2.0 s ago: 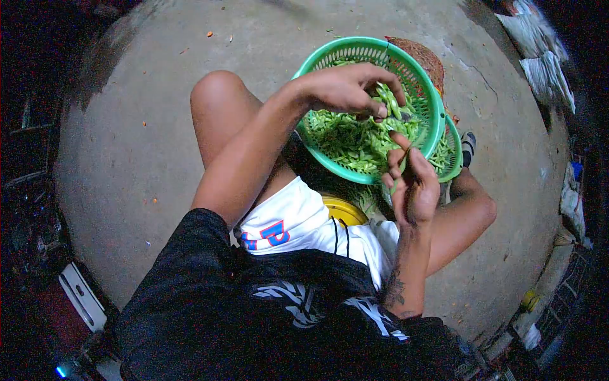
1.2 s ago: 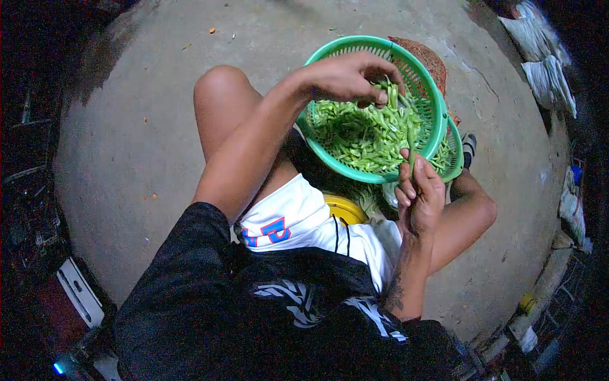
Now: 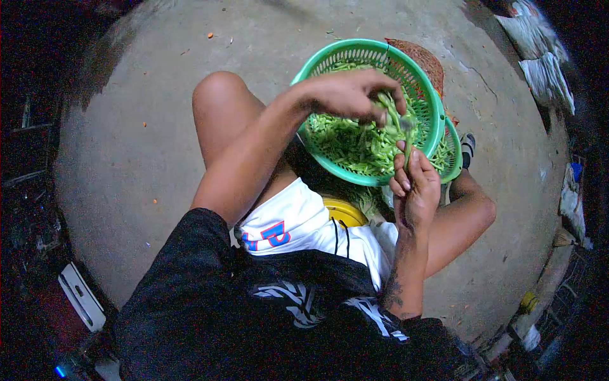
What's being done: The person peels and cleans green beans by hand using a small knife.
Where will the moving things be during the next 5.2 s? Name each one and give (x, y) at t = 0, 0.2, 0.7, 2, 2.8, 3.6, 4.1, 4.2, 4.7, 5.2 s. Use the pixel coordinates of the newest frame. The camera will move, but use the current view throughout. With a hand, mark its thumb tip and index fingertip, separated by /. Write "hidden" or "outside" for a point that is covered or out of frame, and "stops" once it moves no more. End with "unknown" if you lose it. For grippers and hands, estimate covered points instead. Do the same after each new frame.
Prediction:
small knife with yellow handle: (400, 123) (398, 131) (394, 110) (402, 140) (404, 142) (403, 121) (369, 108) (386, 115) (401, 94) (405, 92)
left hand: (384, 122)/(402, 110) (388, 132)/(402, 118) (385, 115)/(399, 101) (393, 138)/(409, 116) (391, 142)/(406, 127) (395, 126)/(412, 116) (364, 110)/(381, 85) (380, 112)/(398, 89) (391, 93)/(402, 81) (395, 91)/(404, 80)
right hand: (418, 154)/(405, 147) (416, 151)/(402, 144) (417, 159)/(402, 155) (418, 153)/(405, 149) (420, 155)/(413, 155) (416, 151)/(407, 150) (488, 129)/(487, 124) (491, 127)/(491, 122) (420, 160)/(425, 142) (422, 150)/(427, 135)

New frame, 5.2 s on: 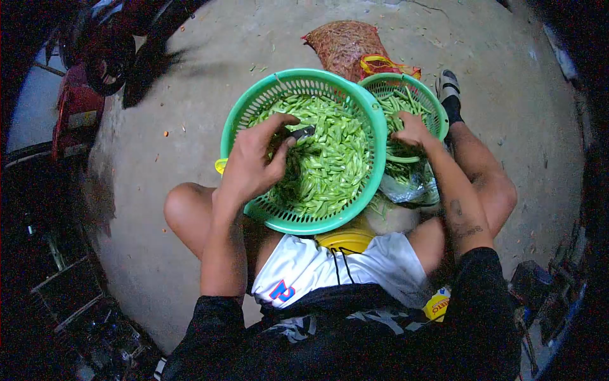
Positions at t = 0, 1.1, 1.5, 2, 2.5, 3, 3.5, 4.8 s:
small knife with yellow handle: (299, 133) (300, 135) (298, 133) (274, 155) (249, 147) (302, 173) (295, 163) (318, 186)
bunch of green beans: (402, 136) (427, 99) (425, 101) (340, 195) (340, 207) (360, 225) (369, 228) (351, 224)
left hand: (288, 142)/(291, 122) (290, 143)/(292, 123) (290, 142)/(291, 123) (270, 167)/(277, 147) (245, 164)/(250, 139) (297, 185)/(305, 155) (289, 174)/(299, 151) (306, 195)/(319, 170)
right hand: (396, 134)/(394, 113) (419, 88)/(416, 90) (415, 77)/(400, 69) (329, 164)/(316, 153) (331, 161)/(318, 168) (340, 205)/(343, 200) (355, 204)/(357, 198) (335, 194)/(339, 187)

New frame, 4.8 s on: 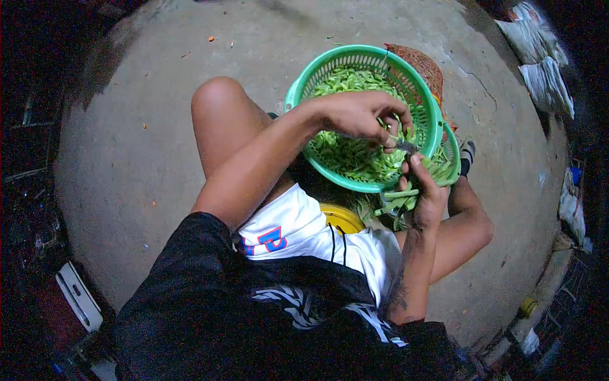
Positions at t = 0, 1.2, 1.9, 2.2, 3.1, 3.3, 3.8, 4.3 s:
small knife with yellow handle: (402, 146) (404, 154) (397, 149) (401, 121) (392, 117) (394, 126) (402, 135) (389, 112)
bunch of green beans: (411, 190) (405, 192) (401, 168) (404, 178) (401, 209) stops
left hand: (389, 147)/(407, 134) (391, 154)/(408, 143) (386, 152)/(408, 140) (393, 126)/(404, 118) (384, 122)/(392, 115) (390, 128)/(401, 120) (388, 134)/(402, 127) (377, 118)/(391, 107)
right hand: (417, 158)/(415, 156) (413, 162)/(408, 156) (428, 133)/(417, 132) (439, 144)/(424, 141) (412, 176)/(407, 165) stops

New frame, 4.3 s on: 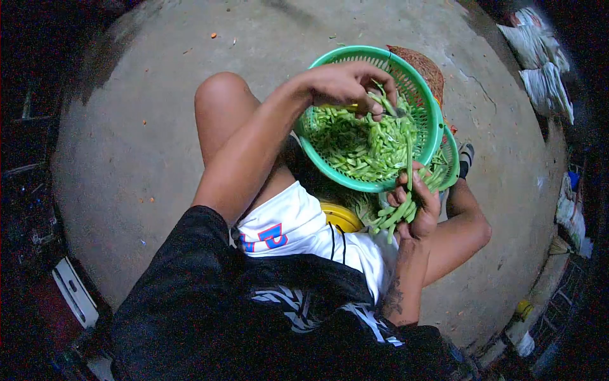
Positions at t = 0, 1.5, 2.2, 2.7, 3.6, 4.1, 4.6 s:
small knife with yellow handle: (393, 112) (396, 135) (401, 129) (401, 158) (403, 133) (401, 93) (400, 97)
bunch of green beans: (402, 209) (398, 206) (398, 205) (397, 199) (390, 184) (398, 197) (395, 185)
left hand: (382, 119)/(395, 108) (383, 134)/(402, 128) (385, 132)/(404, 119) (388, 154)/(412, 147) (387, 137)/(407, 131) (387, 100)/(404, 90) (386, 103)/(405, 94)
right hand: (418, 174)/(412, 163) (412, 163)/(407, 165) (416, 161)/(407, 163) (415, 160)/(408, 160) (384, 160)/(374, 152) (416, 162)/(405, 154) (414, 144)/(399, 141)

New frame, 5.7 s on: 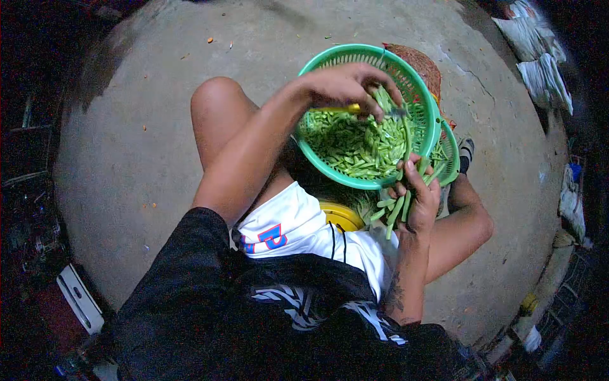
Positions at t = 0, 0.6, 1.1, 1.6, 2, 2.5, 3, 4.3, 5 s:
small knife with yellow handle: (391, 111) (388, 118) (398, 133) (399, 131) (395, 126) (398, 144) (393, 130) (393, 125) (393, 122)
bunch of green beans: (402, 201) (400, 199) (399, 196) (398, 200) (396, 197) (396, 196) (396, 193) (394, 178) (394, 200)
left hand: (380, 118)/(395, 106) (377, 122)/(395, 112) (381, 133)/(402, 121) (383, 135)/(403, 122) (382, 130)/(403, 118) (384, 141)/(405, 128) (385, 132)/(407, 120) (377, 129)/(398, 118) (379, 122)/(397, 110)
right hand: (412, 163)/(410, 156) (410, 161)/(408, 154) (409, 156)/(408, 149) (410, 160)/(409, 156) (410, 157)/(407, 152) (412, 157)/(409, 150) (411, 153)/(410, 147) (410, 137)/(400, 132) (408, 156)/(400, 152)

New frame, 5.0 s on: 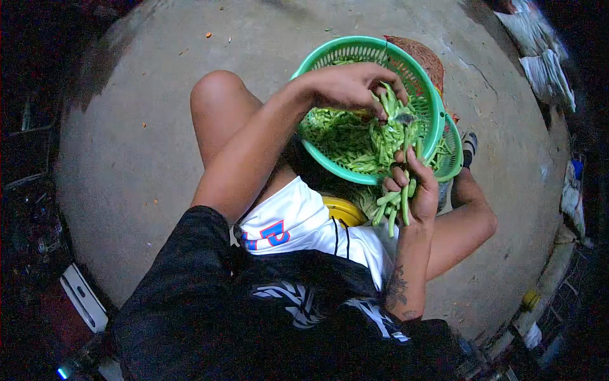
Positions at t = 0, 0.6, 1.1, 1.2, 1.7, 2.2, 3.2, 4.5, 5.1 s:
small knife with yellow handle: (399, 117) (395, 108) (397, 116) (402, 146) (400, 135) (404, 139) (398, 112) (399, 120) (394, 102)
left hand: (385, 116)/(403, 104) (380, 116)/(397, 106) (382, 120)/(401, 107) (386, 140)/(408, 126) (384, 134)/(406, 123) (387, 139)/(410, 127) (383, 120)/(405, 110) (381, 117)/(402, 104) (381, 114)/(398, 102)

